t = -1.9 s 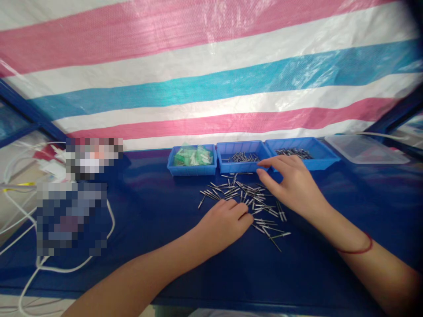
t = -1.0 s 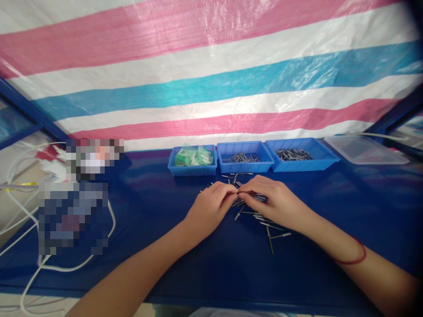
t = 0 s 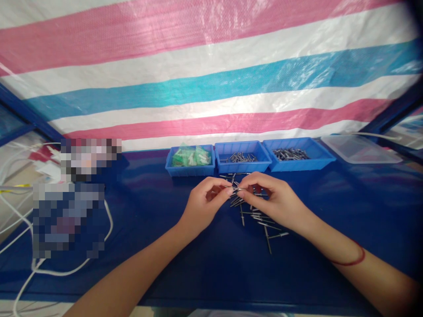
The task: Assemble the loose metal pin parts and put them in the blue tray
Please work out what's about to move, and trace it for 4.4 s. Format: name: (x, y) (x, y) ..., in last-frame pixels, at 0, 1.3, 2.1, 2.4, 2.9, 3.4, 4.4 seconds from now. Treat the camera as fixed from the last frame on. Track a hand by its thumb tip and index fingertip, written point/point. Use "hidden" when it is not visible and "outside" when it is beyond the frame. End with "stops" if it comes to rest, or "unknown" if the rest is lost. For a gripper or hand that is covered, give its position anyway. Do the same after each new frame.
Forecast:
left hand: (232, 192)/(231, 188) (236, 210)/(241, 212) (230, 197)/(231, 195) (230, 196)/(230, 195) (225, 197)/(225, 189) (226, 196)/(224, 196) (225, 197)/(224, 197)
right hand: (241, 195)/(240, 192) (239, 201)/(228, 194) (237, 190)/(233, 190) (241, 193)/(237, 195) (285, 150)/(286, 151) (247, 182)/(243, 181) (236, 195)/(234, 193)

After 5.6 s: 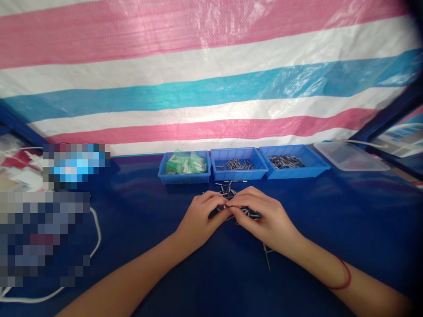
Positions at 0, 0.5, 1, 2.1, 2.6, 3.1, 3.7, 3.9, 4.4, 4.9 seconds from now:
metal pin with sleeve: (227, 205) (265, 159) hidden hidden hidden hidden hidden hidden hidden hidden
metal pin with sleeve: hidden hidden hidden (234, 204) (234, 207) (275, 156) hidden hidden hidden hidden
left hand: (230, 211)/(230, 208) (228, 215)/(229, 203) (223, 211)/(222, 210) (234, 212)/(237, 211) (232, 211)/(231, 208) (220, 207)/(227, 202) (242, 232)/(246, 221) (235, 222)/(237, 219) (225, 207)/(229, 197) (234, 214)/(233, 202)
right hand: (235, 209)/(228, 207) (272, 168)/(269, 171) (256, 180)/(252, 179) (240, 205)/(235, 202) (241, 209)/(234, 208) (282, 161)/(278, 163) (250, 186)/(245, 180) (248, 189)/(244, 184) (239, 202)/(235, 196) (233, 206)/(229, 207)

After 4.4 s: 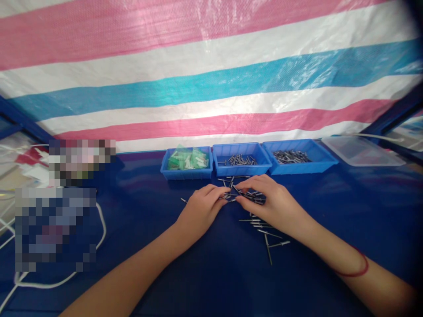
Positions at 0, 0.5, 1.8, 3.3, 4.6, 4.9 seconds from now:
metal pin with sleeve: hidden hidden hidden (224, 202) (230, 199) (246, 181)
left hand: (226, 203)/(231, 193) (235, 209)/(234, 197) (228, 197)/(228, 195) (219, 202)/(217, 204) (226, 200)/(227, 204) (227, 209)/(227, 199)
right hand: (240, 197)/(236, 191) (234, 201)/(230, 202) (236, 200)/(232, 201) (234, 201)/(230, 199) (238, 202)/(239, 206) (256, 181)/(255, 185)

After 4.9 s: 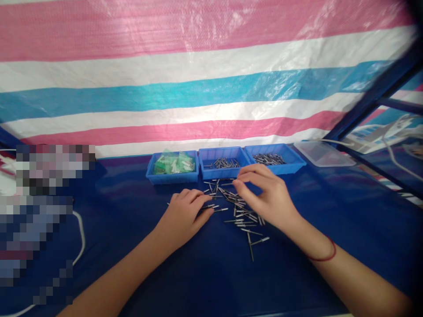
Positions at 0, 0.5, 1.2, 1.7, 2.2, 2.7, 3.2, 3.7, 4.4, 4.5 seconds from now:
left hand: (212, 212)/(213, 202) (209, 208)/(207, 209) (211, 200)/(210, 196) (210, 200)/(212, 196) (214, 204)/(215, 200) (214, 215)/(213, 210) (214, 204)/(215, 204) (212, 202)/(212, 200) (212, 204)/(213, 203) (214, 206)/(215, 205)
right hand: (238, 183)/(237, 187) (261, 162)/(263, 155) (216, 205)/(214, 209) (218, 203)/(217, 203) (226, 199)/(230, 205) (271, 154)/(272, 148) (220, 207)/(216, 204) (216, 209)/(214, 216) (225, 202)/(223, 203) (225, 202)/(224, 204)

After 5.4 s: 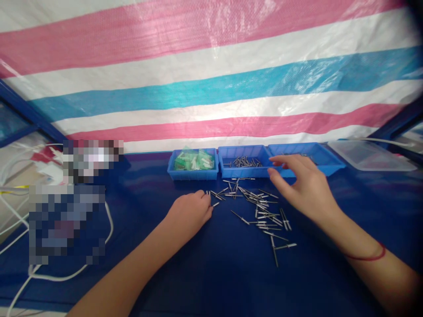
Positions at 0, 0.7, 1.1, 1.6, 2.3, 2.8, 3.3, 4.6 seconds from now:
metal pin with sleeve: hidden hidden hidden hidden hidden hidden (231, 206) (241, 193)
left hand: (211, 207)/(206, 210) (231, 205)/(234, 203) (233, 200)/(234, 199) (233, 203)/(234, 202) (204, 205)/(202, 206) (200, 201)/(202, 203) (227, 208)/(237, 188) (233, 196)/(232, 194)
right hand: (272, 171)/(269, 162) (237, 208)/(232, 211) (238, 204)/(232, 204) (246, 199)/(248, 204) (292, 157)/(293, 148) (265, 176)/(262, 171) (236, 211)/(233, 216) (245, 198)/(244, 196)

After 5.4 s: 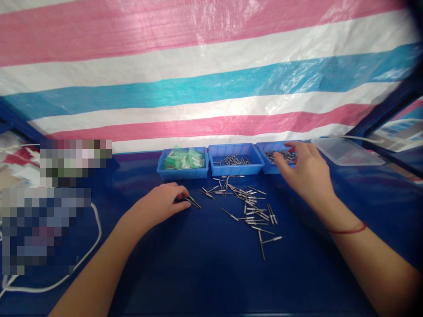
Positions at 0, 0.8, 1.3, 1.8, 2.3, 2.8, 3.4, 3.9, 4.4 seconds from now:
metal pin with sleeve: hidden (220, 199) (220, 198) (275, 148) hidden hidden hidden hidden hidden
metal pin with sleeve: hidden hidden hidden (188, 204) (192, 204) (215, 200) (222, 198) (219, 196) (275, 148)
left hand: (189, 203)/(190, 200) (218, 201)/(216, 201) (223, 204)/(219, 201) (196, 212)/(194, 199) (186, 205)/(189, 209) (207, 199)/(211, 202) (223, 204)/(224, 206) (223, 202)/(219, 201) (220, 215)/(216, 202)
right hand: (276, 156)/(282, 145) (224, 200)/(223, 199) (230, 201)/(228, 203) (278, 156)/(276, 156) (257, 172)/(256, 164) (224, 202)/(221, 202) (226, 201)/(225, 202) (229, 200)/(224, 202) (272, 156)/(268, 158)

